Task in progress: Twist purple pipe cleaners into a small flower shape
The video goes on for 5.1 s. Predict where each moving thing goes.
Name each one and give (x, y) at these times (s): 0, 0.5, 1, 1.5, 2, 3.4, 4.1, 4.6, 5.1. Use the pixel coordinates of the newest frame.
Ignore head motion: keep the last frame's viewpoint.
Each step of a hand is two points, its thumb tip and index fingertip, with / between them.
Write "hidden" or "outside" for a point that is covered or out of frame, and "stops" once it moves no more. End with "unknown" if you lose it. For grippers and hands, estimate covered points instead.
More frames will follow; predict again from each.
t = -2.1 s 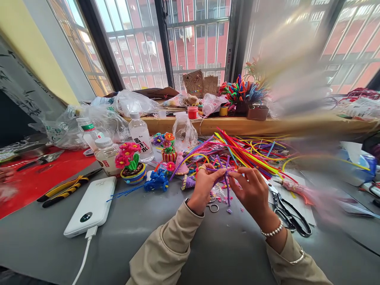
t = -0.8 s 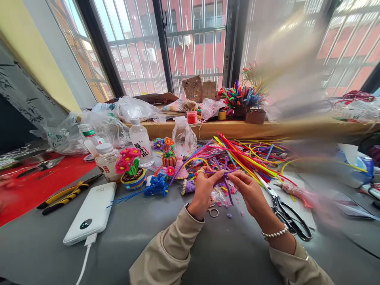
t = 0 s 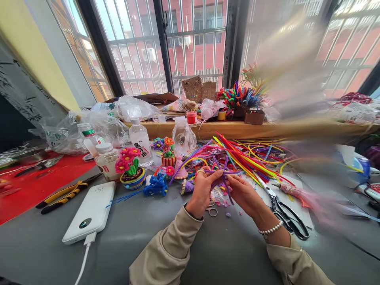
purple pipe cleaner flower: (225, 176) (228, 177) (229, 177) (227, 176) (225, 177) (227, 178) (231, 182) (227, 181) (226, 180)
left hand: (223, 171)/(213, 170) (225, 173)/(218, 169) (228, 175)/(216, 170) (224, 172)/(214, 167) (226, 173)/(214, 166) (229, 176)/(217, 168) (234, 182)/(221, 173) (227, 176)/(218, 171) (228, 175)/(215, 168)
right hand: (229, 176)/(226, 176) (236, 172)/(235, 172) (237, 172)/(240, 171) (236, 177)/(228, 171) (234, 182)/(224, 176) (235, 179)/(231, 180) (234, 173)/(234, 176) (237, 181)/(229, 176) (233, 180)/(231, 179)

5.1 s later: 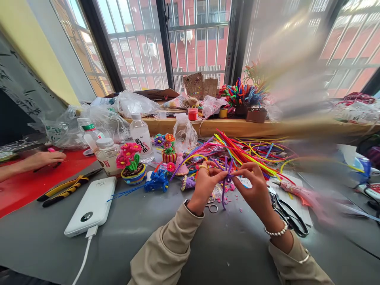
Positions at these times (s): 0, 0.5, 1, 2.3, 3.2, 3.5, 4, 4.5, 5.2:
purple pipe cleaner flower: (227, 177) (227, 177) (228, 176) (227, 175) (225, 173) (225, 172) (227, 173) (233, 178) (234, 181)
left hand: (230, 172)/(216, 165) (228, 172)/(215, 165) (229, 174)/(216, 165) (227, 170)/(213, 166) (225, 169)/(211, 165) (225, 169)/(210, 166) (228, 170)/(214, 165) (234, 179)/(223, 168) (236, 183)/(224, 169)

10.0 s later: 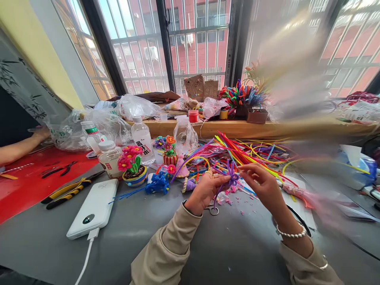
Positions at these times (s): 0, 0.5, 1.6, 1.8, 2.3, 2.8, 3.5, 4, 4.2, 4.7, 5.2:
left hand: (232, 178)/(226, 175) (232, 179)/(225, 176) (234, 179)/(218, 169) (231, 176)/(216, 168) (225, 170)/(213, 164) (231, 176)/(215, 167) (231, 176)/(215, 167) (233, 179)/(216, 170) (236, 184)/(220, 173) stops
right hand: (241, 175)/(237, 173) (240, 181)/(233, 179) (234, 179)/(236, 185) (234, 176)/(234, 182) (239, 171)/(237, 173) (235, 174)/(233, 172) (234, 175)/(233, 177) (236, 178)/(234, 176) (237, 177)/(236, 179) (238, 175)/(235, 176) (239, 175)/(235, 176)

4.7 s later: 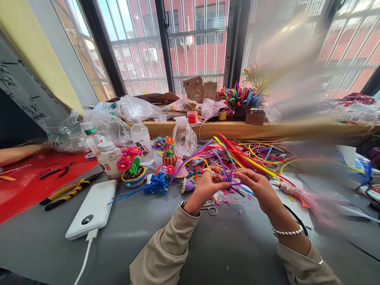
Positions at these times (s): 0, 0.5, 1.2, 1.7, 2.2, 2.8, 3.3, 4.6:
left hand: (234, 185)/(220, 173) (233, 183)/(218, 173) (226, 175)/(215, 169) (227, 176)/(215, 170) (226, 175)/(213, 170) (226, 174)/(213, 169) (227, 176)/(214, 169) (227, 177)/(216, 172)

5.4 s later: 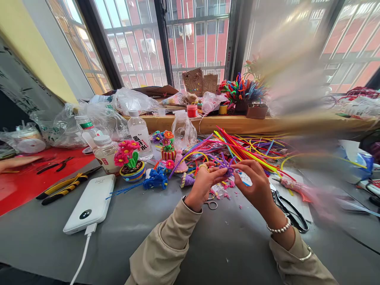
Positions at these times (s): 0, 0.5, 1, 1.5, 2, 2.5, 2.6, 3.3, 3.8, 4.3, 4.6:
right hand: (236, 173)/(231, 168) (235, 170)/(233, 173) (236, 168)/(233, 171) (235, 175)/(231, 171) (232, 172)/(234, 176) (232, 172)/(232, 176) (233, 170)/(233, 176) (234, 170)/(228, 170) (235, 170)/(229, 168) (238, 166)/(235, 165) (240, 165)/(238, 166)

